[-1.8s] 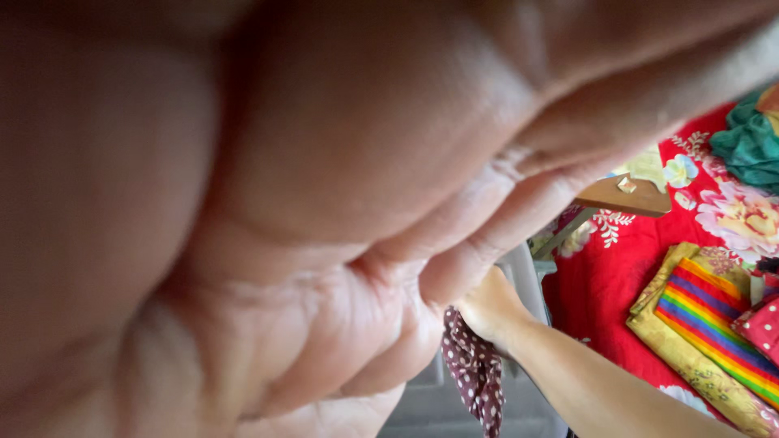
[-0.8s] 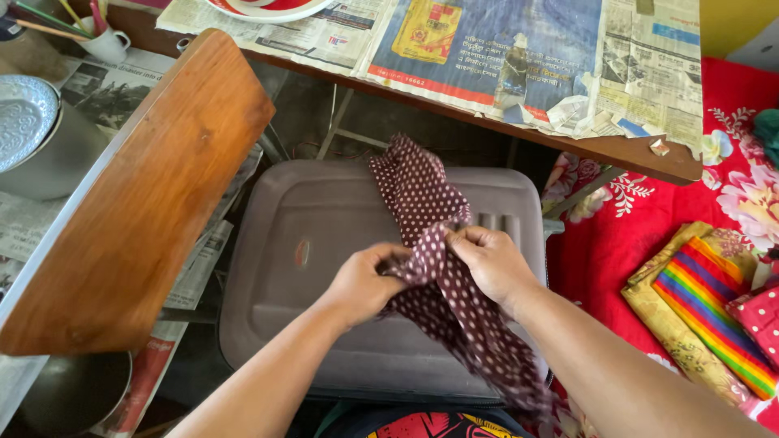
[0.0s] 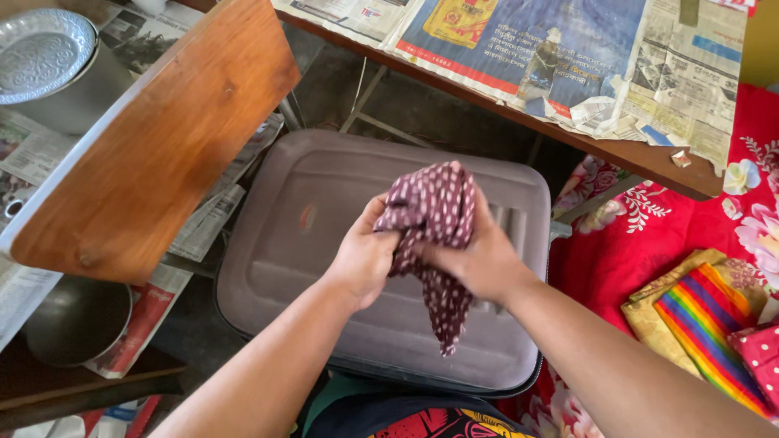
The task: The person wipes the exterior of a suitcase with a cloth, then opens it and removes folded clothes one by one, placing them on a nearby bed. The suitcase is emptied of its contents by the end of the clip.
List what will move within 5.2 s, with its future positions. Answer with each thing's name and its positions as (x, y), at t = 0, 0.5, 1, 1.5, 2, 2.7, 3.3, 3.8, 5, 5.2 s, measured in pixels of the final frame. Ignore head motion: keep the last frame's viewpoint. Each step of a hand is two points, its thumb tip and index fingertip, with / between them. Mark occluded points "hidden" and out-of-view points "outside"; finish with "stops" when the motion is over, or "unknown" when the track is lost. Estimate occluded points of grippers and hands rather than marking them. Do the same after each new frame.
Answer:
maroon polka-dot cloth: (432, 231) (458, 217) (413, 269) (459, 262) (505, 284) (454, 282) (457, 291) (470, 285) (477, 278) (479, 277)
wooden chair with metal frame: (161, 146) (161, 146) (161, 146) (161, 146) (161, 146) (189, 141) (185, 148) (197, 150) (182, 151) (182, 151)
left hand: (407, 221)/(408, 197) (287, 268)/(248, 236) (285, 304)/(245, 262) (311, 302)/(308, 239) (288, 326)/(326, 266) (251, 264)/(239, 281) (240, 265)/(231, 233) (265, 297)/(257, 263) (290, 287)/(283, 302) (297, 287)/(281, 297)
right hand: (423, 248)/(461, 174) (466, 212)/(527, 155) (387, 321)/(353, 297) (436, 290)/(416, 253) (482, 313)/(458, 275) (408, 302)/(389, 258) (415, 309)/(396, 260) (435, 308)/(416, 258) (438, 299)/(423, 252) (441, 300)/(425, 251)

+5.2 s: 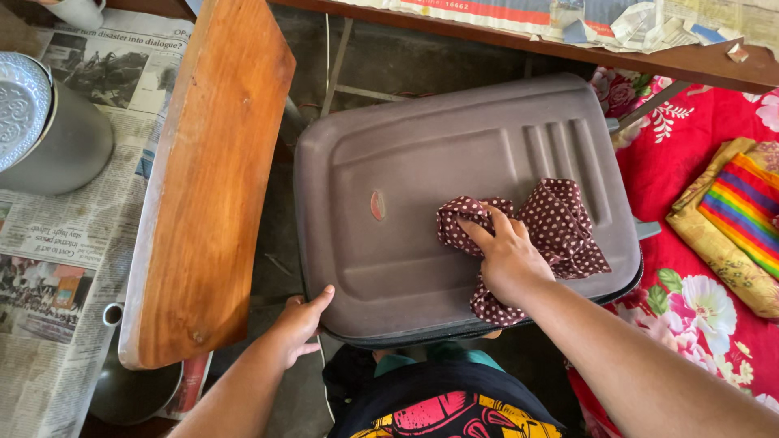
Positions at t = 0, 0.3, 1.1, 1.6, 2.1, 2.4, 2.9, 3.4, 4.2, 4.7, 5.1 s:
maroon polka-dot cloth: (528, 234) (533, 231) (515, 217) (518, 183) (519, 153) (428, 225) (425, 169) (396, 158) (376, 162) (380, 195) (479, 213)
left hand: (331, 288)/(312, 300) (339, 290)/(317, 299) (364, 305)/(329, 247) (408, 308)/(403, 234) (378, 314)/(312, 271) (377, 318)/(314, 286) (337, 319)/(313, 279) (332, 325)/(311, 292) (320, 328)/(304, 304) (332, 317)/(322, 290) (330, 314)/(324, 290)
right hand: (494, 266)/(463, 220) (498, 259)/(467, 215) (492, 257)/(463, 242) (518, 190)/(512, 145) (502, 168)/(488, 120) (413, 252)/(375, 243) (411, 213)/(360, 195) (384, 204)/(333, 173) (396, 170)/(353, 121) (388, 250)/(329, 231) (466, 255)/(444, 261)

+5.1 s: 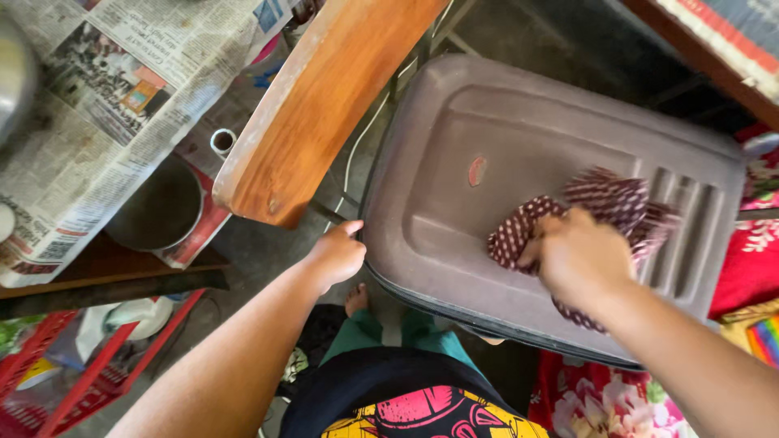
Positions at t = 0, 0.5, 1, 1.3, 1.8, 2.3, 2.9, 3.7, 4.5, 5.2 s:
maroon polka-dot cloth: (582, 225) (534, 211) (543, 156) (540, 158) (575, 155) (487, 235) (705, 365) (668, 416) outside (623, 409)
gray-brown suitcase: (550, 204) (550, 204) (550, 204) (550, 204) (550, 204) (550, 204) (598, 247) (661, 295) (621, 281) (601, 259)
left hand: (363, 247)/(362, 221) (355, 239)/(356, 221) (378, 230)/(361, 209) (378, 235)/(355, 212) (366, 246)/(363, 244) (367, 218)/(382, 248) (400, 194)/(413, 208) (451, 116)/(471, 108) (374, 104)/(420, 111) (589, 279)/(584, 270)
right hand: (544, 258)/(514, 253) (524, 270)/(477, 246) (575, 172)/(539, 118) (561, 150)/(533, 104) (520, 164)/(514, 117) (477, 304)/(434, 293) (733, 400)/(714, 363) (763, 424)/(748, 404) (604, 407)/(648, 363) (552, 384)/(552, 373)

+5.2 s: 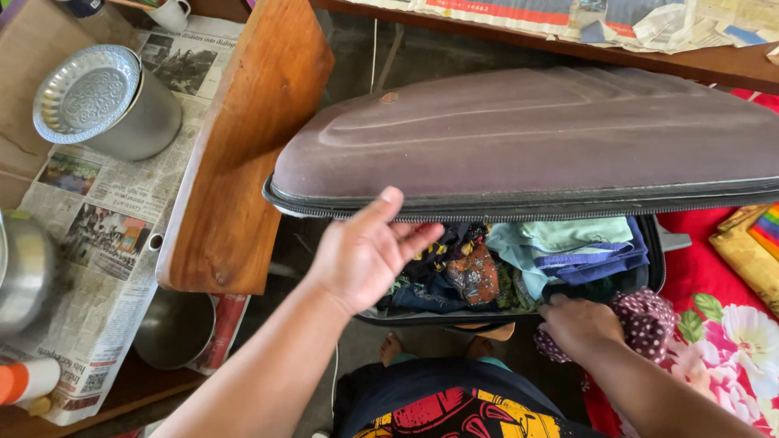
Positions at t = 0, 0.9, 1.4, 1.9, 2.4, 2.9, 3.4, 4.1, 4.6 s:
maroon polka-dot cloth: (627, 322) (582, 382) (612, 338) (701, 347) (621, 154) (572, 197) (624, 186) (638, 156) (603, 158)
gray-brown suitcase: (511, 195) (476, 203) (474, 189) (468, 193) (460, 171) stops
left hand: (395, 192)/(411, 192) (352, 76)/(366, 82) (368, 120)/(379, 119) (388, 268)/(398, 269) (413, 300)/(406, 320) (467, 255)/(456, 229) (445, 232)/(454, 193) (469, 222)/(490, 164) (466, 234)/(496, 173)
right hand: (550, 327)/(551, 320) (503, 376)/(504, 370) (545, 331)/(543, 324) (714, 322)/(712, 323) (663, 152)/(670, 144) (556, 249)/(523, 219) (626, 209)/(619, 173) (654, 172)/(638, 146) (614, 148)/(584, 147)

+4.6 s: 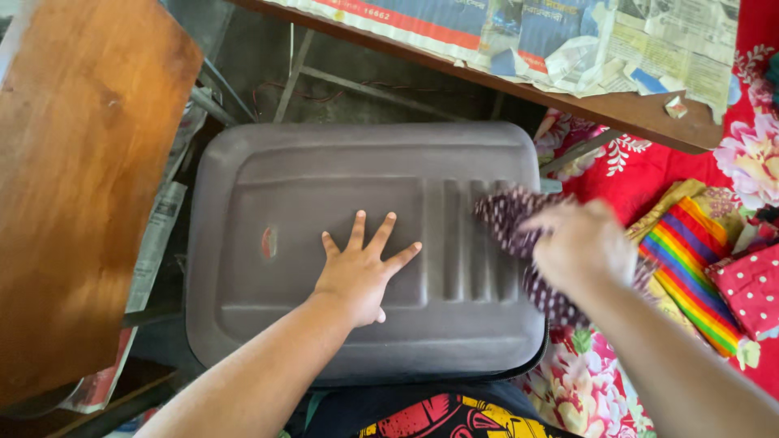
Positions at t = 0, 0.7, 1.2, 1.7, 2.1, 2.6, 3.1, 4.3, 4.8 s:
maroon polka-dot cloth: (536, 243) (265, 170) (340, 125) (413, 113) (433, 136) (570, 163) (561, 178) (499, 199) (511, 287)
left hand: (377, 323)/(418, 244) (281, 222)/(255, 186) (298, 288)/(261, 216) (303, 286)/(267, 215) (306, 283)/(269, 216) (305, 288)/(267, 221) (305, 288)/(264, 219) (329, 318)/(324, 229) (325, 318)/(320, 232)
right hand: (549, 236)/(519, 223) (257, 195)/(205, 173) (325, 169)/(305, 156) (385, 97)/(400, 84) (410, 164)/(409, 160) (556, 155)/(559, 140) (559, 188)/(561, 162) (487, 185)/(497, 148) (504, 303)/(467, 270)

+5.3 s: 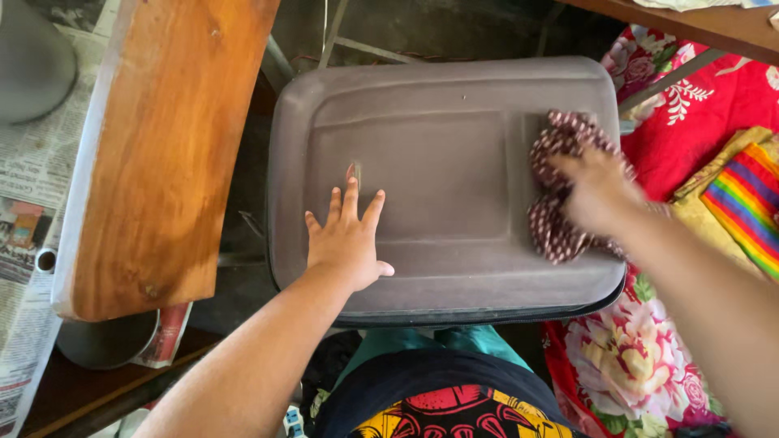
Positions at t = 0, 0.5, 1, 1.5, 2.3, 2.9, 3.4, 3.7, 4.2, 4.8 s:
maroon polka-dot cloth: (570, 189) (548, 230) (556, 283) (566, 215) (540, 266) (578, 218) (662, 236) (642, 198) (564, 190) (525, 223)
left hand: (389, 275)/(381, 192) (419, 285)/(413, 203) (462, 306)/(458, 220) (526, 287)/(523, 268) (502, 267)/(464, 235) (508, 267)/(487, 222) (538, 252)/(523, 203) (563, 252)/(545, 200) (573, 255)/(560, 206) (567, 244)/(558, 193)
right hand: (583, 203)/(555, 155) (575, 228)/(546, 200) (568, 300)/(526, 276) (599, 232)/(590, 174) (567, 294)/(531, 261) (582, 262)/(550, 240) (688, 250)/(661, 226) (667, 205)/(645, 178) (585, 195)/(566, 170) (537, 221)/(523, 199)

